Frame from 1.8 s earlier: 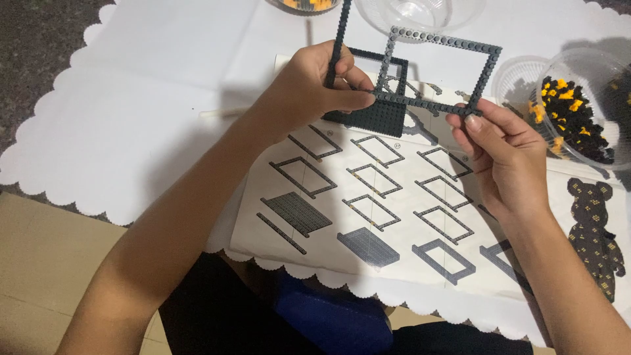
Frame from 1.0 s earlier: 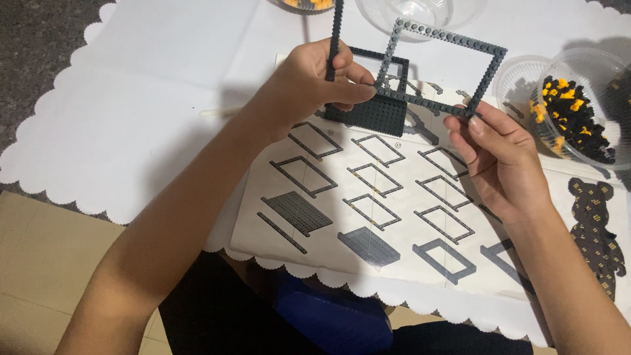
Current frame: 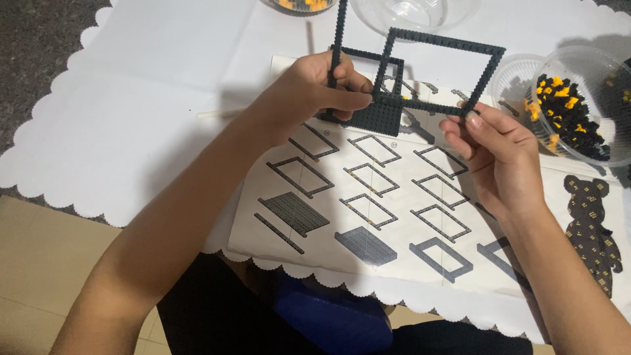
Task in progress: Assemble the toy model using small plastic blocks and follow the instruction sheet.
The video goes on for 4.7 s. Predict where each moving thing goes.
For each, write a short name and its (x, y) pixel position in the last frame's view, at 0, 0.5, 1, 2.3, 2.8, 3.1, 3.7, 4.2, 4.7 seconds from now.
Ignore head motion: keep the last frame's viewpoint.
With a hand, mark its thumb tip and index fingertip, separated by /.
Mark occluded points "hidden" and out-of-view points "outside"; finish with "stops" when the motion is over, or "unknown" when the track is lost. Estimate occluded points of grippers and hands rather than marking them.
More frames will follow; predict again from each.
black U-shaped block frame: (447, 41) (439, 46) (434, 61) (436, 60) (405, 105) (405, 105) (416, 121) (423, 138) (414, 151)
long black block strip: (338, 39) (336, 40) (334, 36) (335, 38) (345, 47) (355, 54) (305, 11) (306, 14) (320, 26)
long black block strip: (421, 106) (411, 104) (397, 113) (400, 118) (399, 124) (394, 124) (382, 67) (387, 82) (397, 99)
left hand: (367, 105)/(333, 82) (364, 95)/(334, 82) (352, 103)/(330, 77) (367, 104)/(328, 78) (361, 117)/(329, 90) (349, 126)/(323, 98) (339, 65)/(306, 49) (347, 66)/(309, 51) (359, 79)/(317, 66)
right hand: (470, 121)/(471, 110) (459, 124)/(463, 115) (438, 140)/(435, 135) (443, 141)/(440, 143) (441, 133)/(433, 130) (439, 136)/(433, 131) (444, 130)/(441, 114) (450, 127)/(442, 118) (443, 136)/(449, 126)

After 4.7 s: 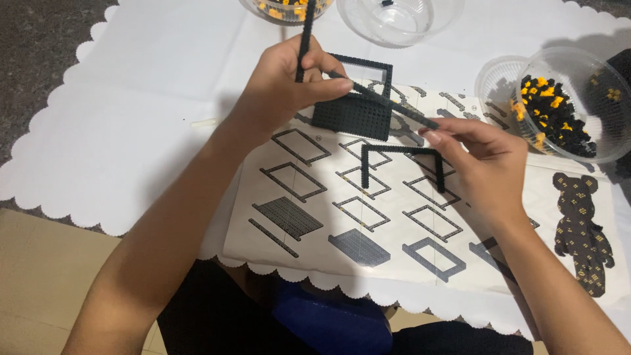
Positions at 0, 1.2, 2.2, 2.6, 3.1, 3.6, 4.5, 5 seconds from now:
long black block strip: (307, 35) (356, 135) (381, 144) (381, 144) (381, 144) (381, 144) (381, 144) hidden
long black block strip: (385, 102) (327, 183) (370, 158) (371, 155) (373, 145) (386, 142) (381, 122) (377, 131)
left hand: (347, 83)/(306, 73) (346, 142)/(341, 142) (365, 174)/(386, 152) (367, 173)/(398, 136) (352, 163)/(383, 116) (352, 125)/(347, 131) (349, 120)/(359, 106) (367, 144)/(378, 124)
right hand: (431, 136)/(436, 127) (378, 204)/(378, 196) (411, 174)/(411, 164) (414, 169)/(414, 159) (422, 158)/(423, 147) (427, 151)/(427, 141) (430, 153)/(434, 142) (424, 161)/(430, 147)

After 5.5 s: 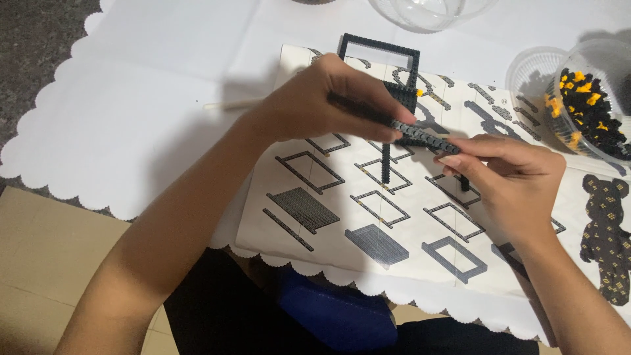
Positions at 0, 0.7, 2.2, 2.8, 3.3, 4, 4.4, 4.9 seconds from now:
long black block strip: (395, 124) (382, 141) (381, 135) (381, 137) (377, 141) stops
left hand: (391, 141)/(406, 122) (405, 167)/(416, 157) (412, 167)/(428, 151) (409, 165)/(408, 149) (403, 164)/(405, 151) (404, 166)/(404, 154) (402, 163)/(412, 147) (402, 168)/(421, 155)
right hand: (448, 156)/(455, 142) (440, 164)/(445, 150) (436, 171)/(445, 153) (440, 165)/(447, 150) (438, 168)/(444, 151) stops

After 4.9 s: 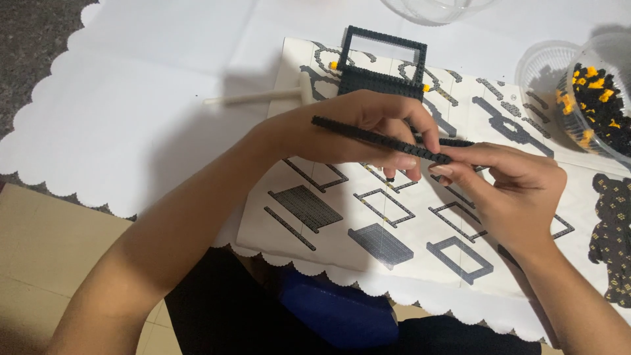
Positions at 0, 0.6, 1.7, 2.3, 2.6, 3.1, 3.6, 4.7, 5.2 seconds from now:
black U-shaped block frame: (444, 142) (444, 142) (422, 115) (507, 41) (524, 53) (536, 112) (520, 98) (533, 48) (511, 57)
long black block strip: (382, 140) (375, 146) (356, 23) (367, 43) (371, 46) (406, 100) (396, 88) (407, 102) (415, 89)
left hand: (411, 165)/(431, 152) (417, 178)/(426, 164) (376, 43)/(393, 37) (397, 79)/(408, 71) (403, 81)/(406, 71) (431, 148)/(443, 137) (432, 131)/(441, 130) (438, 136)/(452, 128) (431, 125)/(444, 95)
right hand: (444, 163)/(450, 149) (433, 174)/(438, 159) (442, 174)/(445, 138) (505, 122)/(503, 103) (503, 125)/(505, 103) (447, 155)/(457, 134) (444, 158)/(449, 139) (495, 121)/(490, 127) (484, 129)/(483, 134)

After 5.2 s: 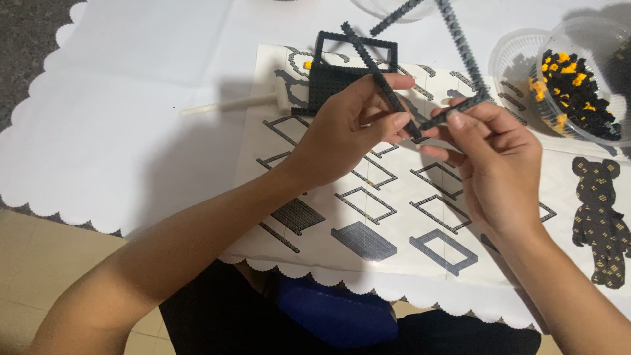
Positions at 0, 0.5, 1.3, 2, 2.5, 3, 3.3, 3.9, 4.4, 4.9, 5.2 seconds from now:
black U-shaped block frame: (460, 44) (492, 32) (487, 32) (485, 34) (479, 34) (480, 34) (483, 35) (484, 35) (484, 36) (453, 49) (461, 60)
long black block strip: (383, 83) (326, 17) (300, 24) (281, 20) (284, 22) (290, 25) (294, 25) (323, 26) (337, 30) (360, 47) (387, 72)
black studded block plate: (337, 87) (357, 94) (368, 95) (359, 83) (357, 88) (353, 90) (348, 92) (351, 96) (357, 104) (361, 106) (361, 106)
left hand: (401, 117)/(411, 86) (330, 90)/(320, 70) (345, 80)/(309, 53) (334, 65)/(288, 44) (332, 69)/(291, 49) (333, 74)/(295, 52) (329, 75)/(297, 57) (332, 90)/(304, 76) (337, 93)/(305, 76) (366, 81)/(370, 106) (393, 105)/(417, 95)
right hand: (454, 118)/(453, 123) (485, 99)/(489, 106) (482, 99)/(485, 107) (478, 100)/(481, 106) (476, 101)/(480, 108) (475, 100)/(479, 109) (475, 101)/(479, 110) (476, 102)/(479, 108) (474, 102)/(477, 106) (449, 119)/(465, 115) (438, 129)/(445, 118)

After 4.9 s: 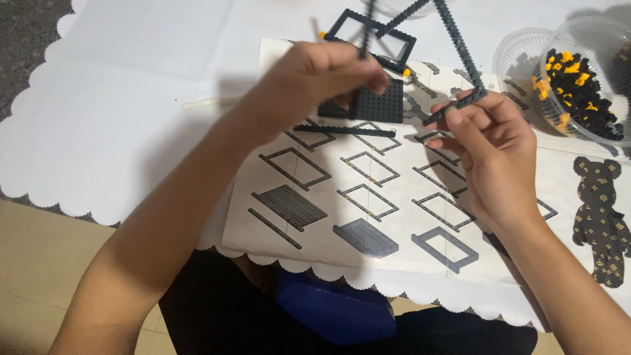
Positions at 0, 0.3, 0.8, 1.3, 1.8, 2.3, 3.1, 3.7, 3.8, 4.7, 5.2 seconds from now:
black U-shaped block frame: (458, 43) (467, 54) (460, 48) (458, 51) stops
long black block strip: (366, 39) (393, 65) (388, 68) (387, 68) (386, 69) (385, 72) (384, 71) (385, 70) (385, 70) (387, 71) (389, 73)
left hand: (371, 74)/(374, 100) (398, 98)/(422, 89) (400, 96)/(410, 98) (405, 106)/(413, 77) (407, 113)/(408, 94) (405, 111)/(402, 100) (405, 109)/(401, 100) (403, 109)/(404, 98) (403, 109)/(403, 98) (405, 112)/(407, 100) (404, 114)/(408, 103)
right hand: (453, 115)/(470, 110) (442, 125)/(449, 113) (441, 127)/(448, 114) (438, 128)/(445, 116) stops

